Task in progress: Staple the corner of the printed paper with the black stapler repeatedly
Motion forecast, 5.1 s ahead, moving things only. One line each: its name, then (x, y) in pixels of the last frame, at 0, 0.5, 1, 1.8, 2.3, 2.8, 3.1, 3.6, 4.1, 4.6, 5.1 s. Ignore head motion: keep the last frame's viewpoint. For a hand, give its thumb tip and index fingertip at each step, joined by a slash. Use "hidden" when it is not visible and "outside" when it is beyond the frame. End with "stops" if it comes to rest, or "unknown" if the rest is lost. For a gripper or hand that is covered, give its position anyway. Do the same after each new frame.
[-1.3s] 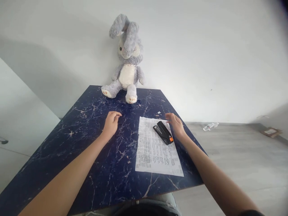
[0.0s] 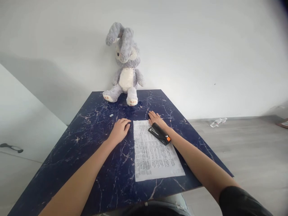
black stapler: (160, 134) (153, 135) (150, 137) (149, 137) (149, 137) (163, 117) (158, 126) (158, 126) (156, 128) (154, 128) (150, 129)
printed paper: (155, 149) (147, 151) (144, 152) (144, 152) (144, 152) (141, 146) (142, 147) (142, 146) (142, 148) (140, 148) (140, 147)
small strip of staples: (111, 115) (111, 115) (114, 117) (117, 115) stops
left hand: (129, 125)/(132, 122) (132, 129)/(134, 124) (122, 122)/(122, 119) (118, 122)/(119, 117) (134, 128)/(135, 124) (129, 125)/(128, 123) (129, 124)/(129, 122) (129, 123)/(128, 122) (130, 124)/(129, 122) (129, 123)/(129, 122) (128, 122)/(128, 122)
right hand: (149, 119)/(148, 114) (145, 117)/(143, 117) (143, 121)/(139, 129) (140, 125)/(139, 132) (139, 133)/(143, 132) (161, 118)/(159, 112) (163, 130)/(153, 128) (163, 129)/(157, 128) (154, 134)/(154, 130) (153, 133)/(155, 130) (150, 133)/(151, 132)

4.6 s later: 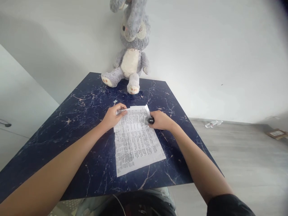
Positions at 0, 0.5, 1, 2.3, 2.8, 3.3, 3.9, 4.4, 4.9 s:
black stapler: (152, 120) (148, 121) (160, 109) (119, 122) (160, 124) (157, 124) (112, 124) (143, 127) (142, 127)
printed paper: (136, 139) (136, 138) (135, 139) (115, 138) (157, 134) (154, 134) (110, 140) (141, 139) (141, 140)
left hand: (126, 111)/(126, 110) (125, 111)/(125, 110) (125, 115)/(128, 112) (92, 104)/(96, 101) (107, 104)/(112, 105) (108, 104)/(113, 106) (93, 101)/(98, 102) (125, 114)/(130, 115) (127, 113)/(131, 113)
right hand: (151, 125)/(153, 122) (148, 125)/(149, 124) (159, 115)/(160, 110) (110, 112)/(109, 105) (151, 111)/(148, 105) (148, 111)/(146, 105) (104, 112)/(100, 105) (136, 113)/(135, 106) (151, 136)/(141, 123)

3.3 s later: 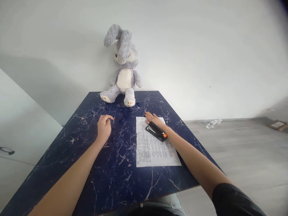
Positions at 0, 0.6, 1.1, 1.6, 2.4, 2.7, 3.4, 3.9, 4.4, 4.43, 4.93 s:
black stapler: (157, 131) (113, 138) (143, 137) (142, 137) (134, 129) (135, 127) (137, 130) (142, 135) stops
printed paper: (155, 142) (113, 154) (143, 149) stops
small strip of staples: hidden hidden hidden hidden hidden hidden hidden (147, 120) (151, 119) (151, 119) (154, 118)
left hand: (108, 120)/(113, 120) (95, 119)/(100, 119) (125, 126)/(129, 127) (126, 125)/(130, 125) (118, 118)/(126, 119) (126, 122)/(128, 121) (135, 135)/(137, 128) (119, 122)/(120, 119) (105, 122)/(109, 121) (105, 121)/(109, 121) (117, 119)/(118, 122)
right hand: (146, 121)/(144, 115) (105, 127)/(101, 121) (135, 124)/(133, 118) (150, 145)/(139, 133) (141, 134)/(128, 127) (143, 131)/(131, 124) (137, 140)/(131, 137) (149, 120)/(148, 118) (163, 115)/(162, 115) (163, 115)/(162, 115) (165, 116)/(162, 114)

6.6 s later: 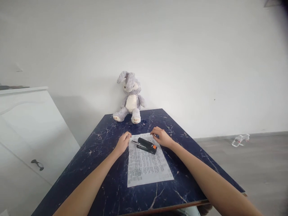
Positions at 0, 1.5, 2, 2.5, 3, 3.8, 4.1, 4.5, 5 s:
black stapler: (147, 146) (145, 145) (145, 145) (146, 144) (143, 151) (162, 132) (161, 135) (157, 137) (154, 139)
printed paper: (147, 160) (147, 160) (147, 160) (147, 160) (147, 160) (145, 157) (145, 158) (146, 161) (146, 166)
right hand: (153, 135)/(150, 137) (147, 150)/(145, 146) (147, 149)/(146, 146) (147, 149)/(147, 146) (144, 153)/(142, 150) (162, 133)/(160, 130) (160, 137)/(156, 134) (155, 139)/(152, 136) (152, 140)/(149, 138)

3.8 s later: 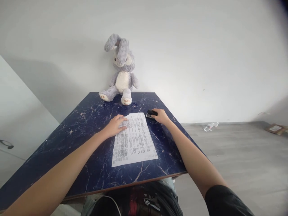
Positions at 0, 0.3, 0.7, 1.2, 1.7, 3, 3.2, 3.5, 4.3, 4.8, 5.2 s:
black stapler: (152, 115) (151, 118) (147, 119) (143, 121) (140, 120) (138, 123) (143, 120) (151, 114) (165, 128) (160, 123) (135, 125)
printed paper: (132, 138) (132, 138) (133, 141) (132, 145) (133, 147) (132, 147) (132, 147) (132, 147) (165, 147) (164, 140) (137, 145)
left hand: (126, 127)/(128, 121) (126, 127)/(126, 121) (127, 128)/(128, 123) (131, 131)/(134, 125) (133, 134)/(139, 127) (132, 135)/(140, 131) (132, 135)/(140, 130) (130, 128)/(136, 127) (121, 119)/(124, 122) (119, 118)/(123, 122) (102, 112)/(106, 113)
right hand: (152, 115)/(151, 113) (150, 119)/(146, 117) (144, 121)/(142, 118) (141, 122)/(138, 120) (140, 118)/(139, 121) (137, 125)/(138, 123) (143, 123)/(142, 121) (148, 114)/(150, 113) (167, 118)/(164, 118) (158, 117)/(154, 113) (136, 117)/(136, 114)

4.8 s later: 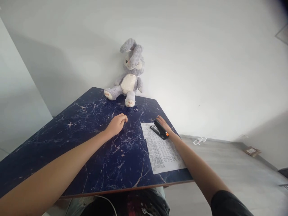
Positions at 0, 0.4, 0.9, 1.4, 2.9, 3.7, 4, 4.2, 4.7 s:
black stapler: (160, 130) (135, 128) (150, 126) (112, 128) (137, 129) (132, 124) (131, 118) stops
printed paper: (161, 148) (135, 148) (150, 140) (111, 148) (143, 148) stops
left hand: (124, 119)/(127, 123) (108, 110)/(112, 112) (111, 111)/(115, 113) (100, 107)/(104, 108) (127, 124)/(130, 121) (126, 117)/(128, 117) (122, 112)/(126, 113) (125, 114)/(128, 115) (122, 114)/(121, 114)
right hand: (159, 124)/(155, 119) (137, 120)/(137, 117) (153, 120)/(154, 117) (115, 117)/(117, 114) (143, 135)/(136, 125) (136, 130)/(133, 127) (140, 124)/(131, 117) (137, 123)/(130, 118) (140, 126)/(131, 119)

